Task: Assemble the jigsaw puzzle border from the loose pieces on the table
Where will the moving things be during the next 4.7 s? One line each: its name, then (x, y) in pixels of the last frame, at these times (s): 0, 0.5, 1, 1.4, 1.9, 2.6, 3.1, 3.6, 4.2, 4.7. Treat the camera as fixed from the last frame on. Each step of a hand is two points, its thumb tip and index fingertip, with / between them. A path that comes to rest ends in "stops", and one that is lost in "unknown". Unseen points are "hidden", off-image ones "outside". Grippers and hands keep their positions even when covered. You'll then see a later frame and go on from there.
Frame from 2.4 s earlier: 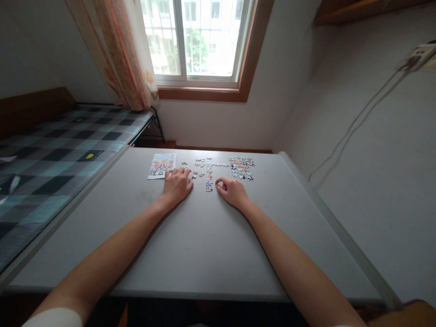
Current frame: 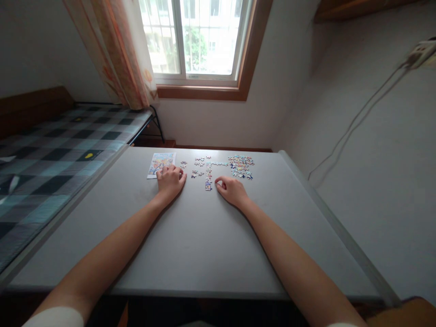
small jigsaw puzzle piece: hidden (181, 174) (205, 181) (207, 184) stops
left hand: (185, 174)/(182, 175) (185, 174)/(185, 172) (202, 186)/(207, 178) (205, 189)/(209, 180) (206, 188)/(205, 186) stops
right hand: (218, 185)/(215, 184) (218, 185)/(215, 184) (209, 185)/(207, 183) (209, 186)/(207, 187) (210, 184)/(210, 186) (210, 186)/(210, 189) stops

